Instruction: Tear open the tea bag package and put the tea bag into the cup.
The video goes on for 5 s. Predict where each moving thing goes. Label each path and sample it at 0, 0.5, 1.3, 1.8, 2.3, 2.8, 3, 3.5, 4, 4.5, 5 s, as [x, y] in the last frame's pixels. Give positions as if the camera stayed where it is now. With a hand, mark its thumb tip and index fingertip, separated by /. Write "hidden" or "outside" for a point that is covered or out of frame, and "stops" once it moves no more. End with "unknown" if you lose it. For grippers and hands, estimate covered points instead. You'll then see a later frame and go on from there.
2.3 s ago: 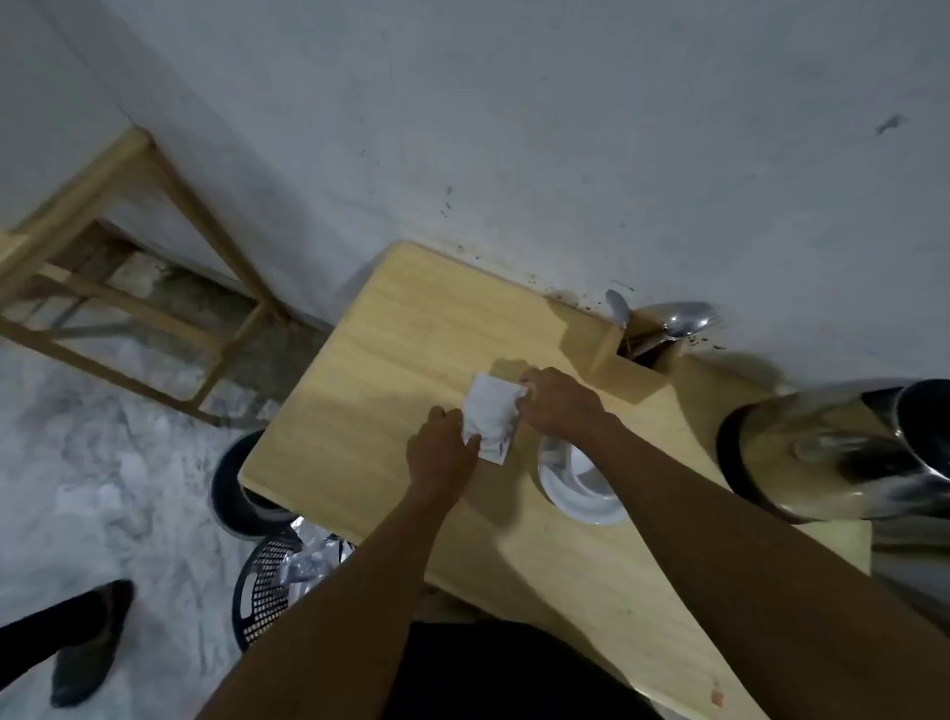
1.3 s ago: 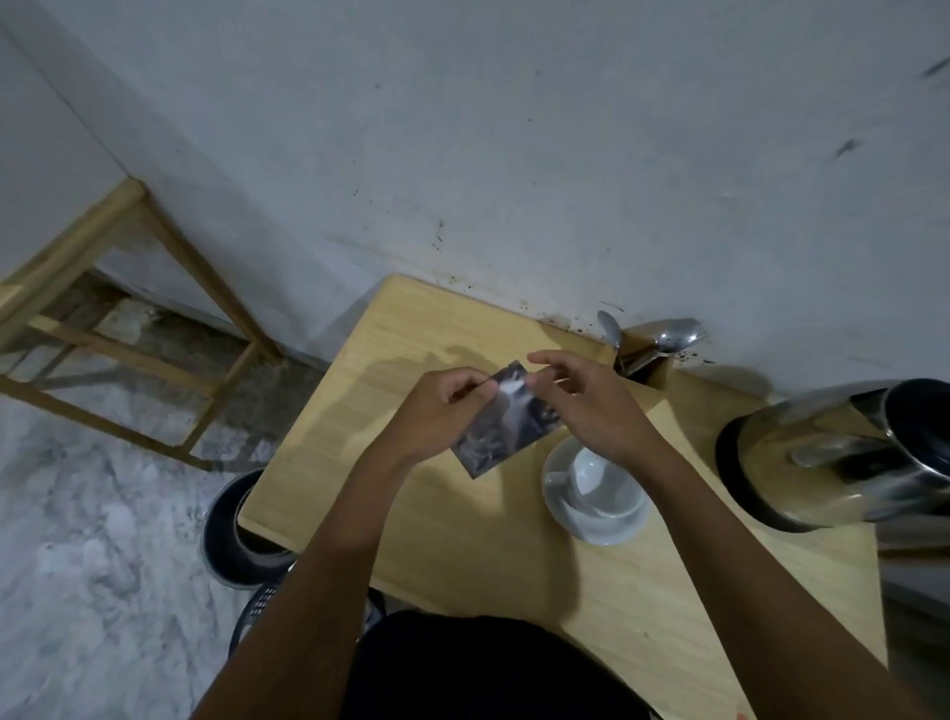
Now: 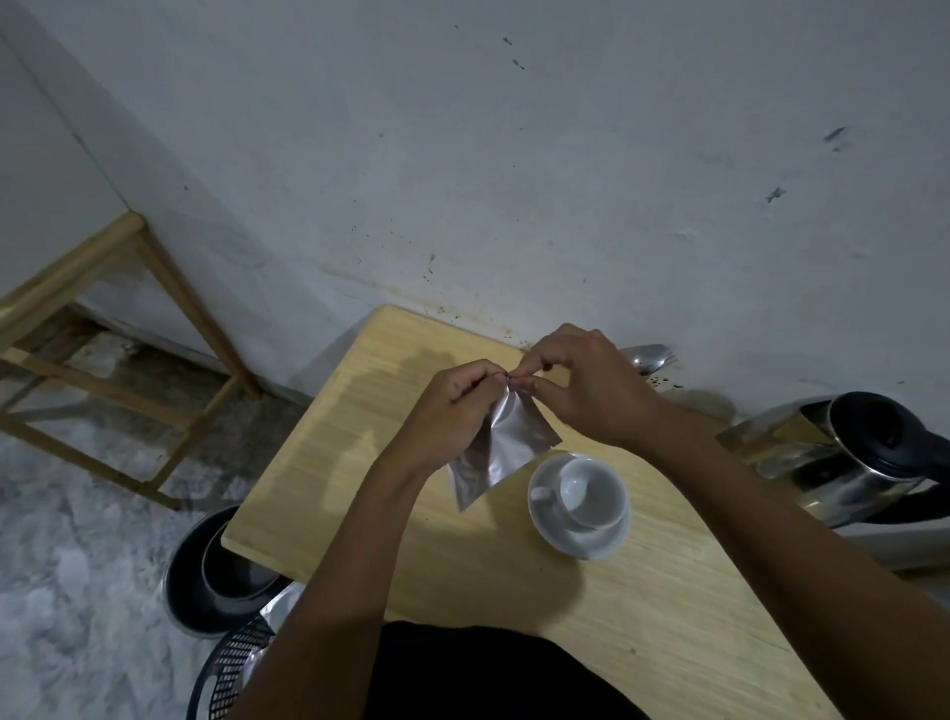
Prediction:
silver foil tea packet: [500, 442] [477, 428] [459, 432] [449, 450] [515, 461] [613, 496] [628, 510] [639, 492] [627, 476] [610, 480] [605, 479]
narrow silver foil strip: hidden [498, 390] [516, 458] [480, 475] [485, 471] [492, 466] stops
left hand: [500, 376]/[511, 399] [468, 356]/[481, 383] [438, 384]/[455, 389] [427, 403]/[443, 406] [508, 415]/[513, 412] [603, 447]/[601, 452] [621, 457]/[615, 464] [549, 501]/[547, 476] [546, 496]/[551, 482] [553, 491]/[554, 466] [574, 469]/[572, 470]
right hand: [511, 381]/[508, 377] [510, 389]/[507, 389] [539, 422]/[541, 412] [499, 424]/[498, 416] [537, 461]/[535, 467] [585, 553]/[634, 499] [635, 548]/[637, 526] [657, 524]/[671, 503] [647, 505]/[663, 480] [637, 502]/[646, 485] [642, 492]/[645, 483]

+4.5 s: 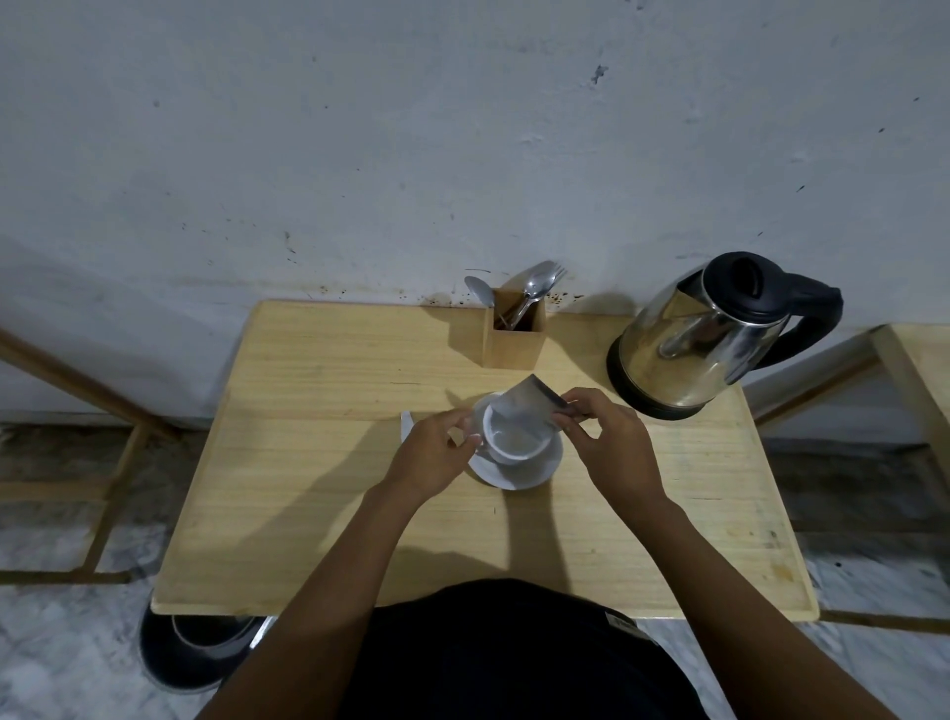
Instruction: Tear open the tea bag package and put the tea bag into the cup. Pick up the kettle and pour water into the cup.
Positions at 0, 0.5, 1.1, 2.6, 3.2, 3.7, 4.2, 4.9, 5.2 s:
silver foil tea packet: [528, 408] [524, 408] [526, 403] [525, 403] [492, 406] [454, 410] [424, 440] stops
left hand: [480, 436]/[477, 412] [494, 409]/[494, 410] [497, 409]/[497, 414] [501, 413]/[500, 419] [466, 400]/[471, 400] [432, 411]/[434, 435] [405, 445]/[390, 440] [491, 427]/[488, 428] [485, 428]/[488, 455]
right hand: [558, 421]/[561, 402] [559, 410]/[558, 401] [556, 402]/[559, 400] [546, 404]/[550, 408] [523, 402]/[519, 396] [500, 433]/[500, 412] [499, 451]/[528, 406] [635, 392]/[648, 375] [792, 331]/[807, 319]

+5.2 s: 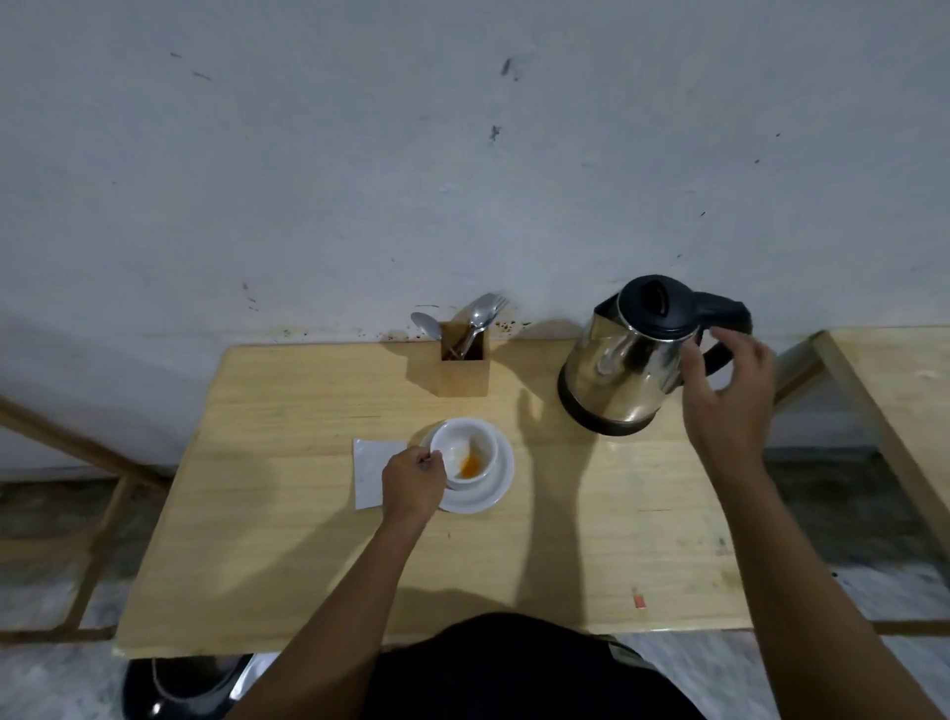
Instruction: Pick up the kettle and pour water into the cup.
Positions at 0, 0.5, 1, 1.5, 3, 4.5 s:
steel electric kettle: [631, 356] [635, 354] [634, 355] [634, 353] [585, 404] [599, 385]
left hand: [434, 454]/[434, 480] [434, 451]/[443, 477] [429, 453]/[442, 483] [435, 450]/[446, 472] [436, 454]/[438, 458] [434, 453]/[440, 463]
right hand: [690, 344]/[707, 332] [705, 281]/[697, 302] [700, 282]/[729, 331] [702, 289]/[739, 333] [516, 344]/[546, 335] [496, 358]/[539, 326]

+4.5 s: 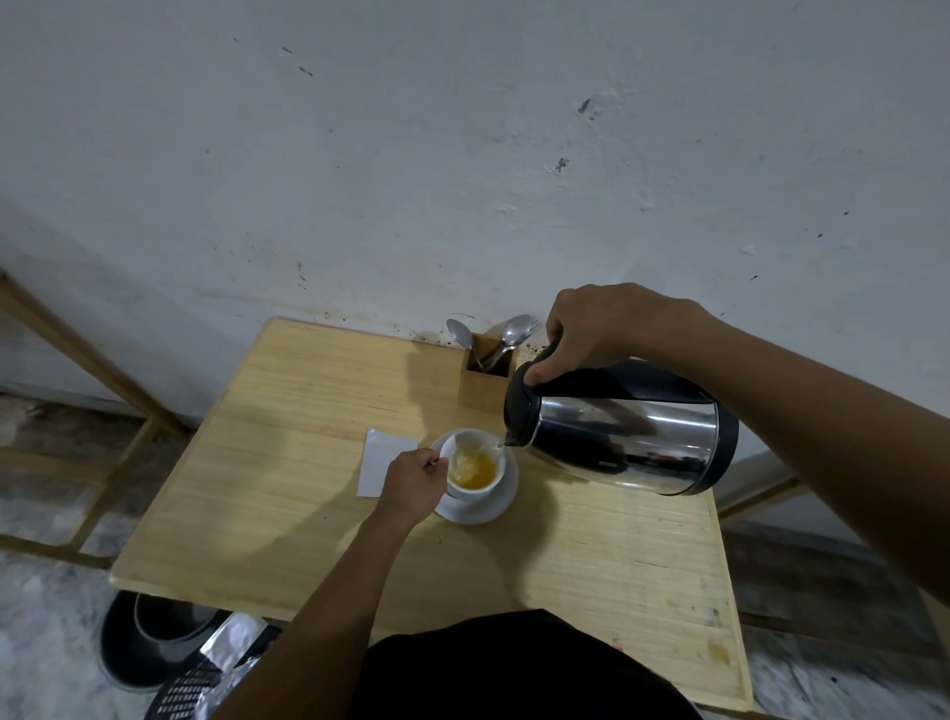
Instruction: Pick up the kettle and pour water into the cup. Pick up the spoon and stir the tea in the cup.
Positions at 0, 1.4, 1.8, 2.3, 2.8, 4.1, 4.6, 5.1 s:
steel electric kettle: [616, 425] [617, 434] [618, 434] [669, 400] [650, 394] [652, 403] [669, 403] [669, 403]
right hand: [520, 377]/[568, 355] [555, 365]/[592, 361] [649, 335]/[684, 381] [783, 345]/[778, 393] [758, 343]/[760, 386] [768, 354]/[757, 360] [514, 359]/[506, 366] [482, 351]/[489, 356]

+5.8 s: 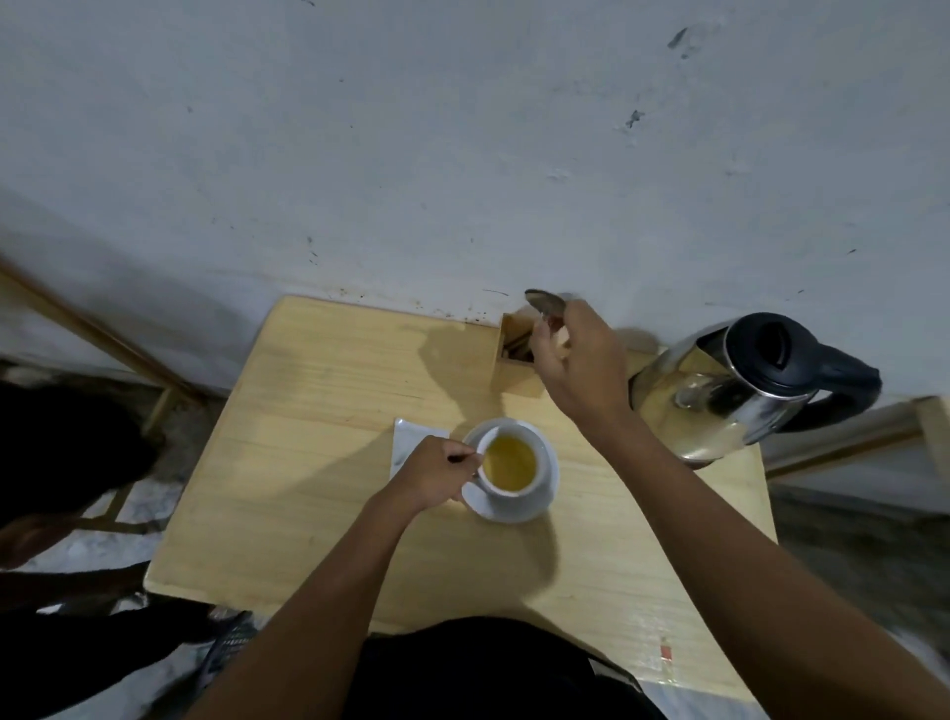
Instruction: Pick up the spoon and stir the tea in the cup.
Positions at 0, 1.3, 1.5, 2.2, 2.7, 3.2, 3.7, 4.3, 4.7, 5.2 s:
metal spoon: [557, 312] [517, 460] [533, 458] [532, 466] [530, 450] [517, 450] [524, 481] [561, 479] stops
left hand: [477, 451]/[481, 457] [471, 460]/[478, 471] [478, 456]/[485, 471] [476, 458]/[483, 473] [478, 457]/[483, 475] [477, 458]/[482, 478] [477, 457]/[483, 472] [483, 458]/[482, 465] stops
right hand: [543, 320]/[551, 328] [543, 439]/[548, 447] [554, 435]/[559, 434] [549, 442]/[553, 441] [551, 431]/[554, 430] [534, 437]/[540, 439] [543, 468]/[549, 463] [579, 507]/[573, 487] [581, 514]/[576, 495] [583, 518]/[578, 497]

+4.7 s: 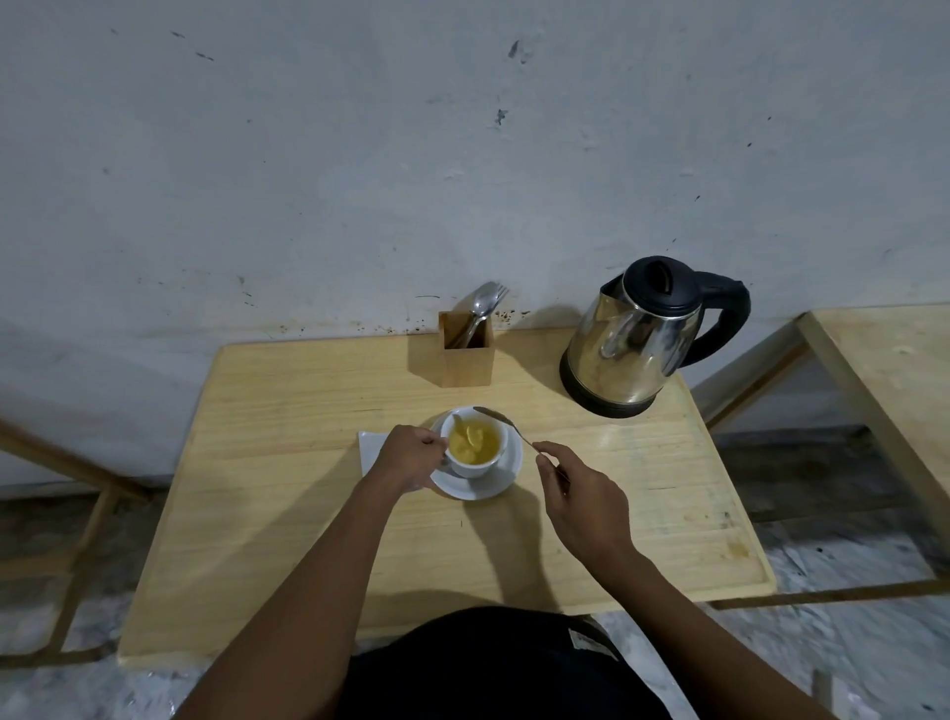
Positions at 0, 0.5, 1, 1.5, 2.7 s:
metal spoon: [521, 435] [520, 437] [519, 437] [563, 426] [552, 435]
right hand: [543, 459]/[534, 446] [545, 462]/[537, 448] [540, 463]/[530, 448] [587, 462]/[566, 460] [564, 465]/[556, 456]

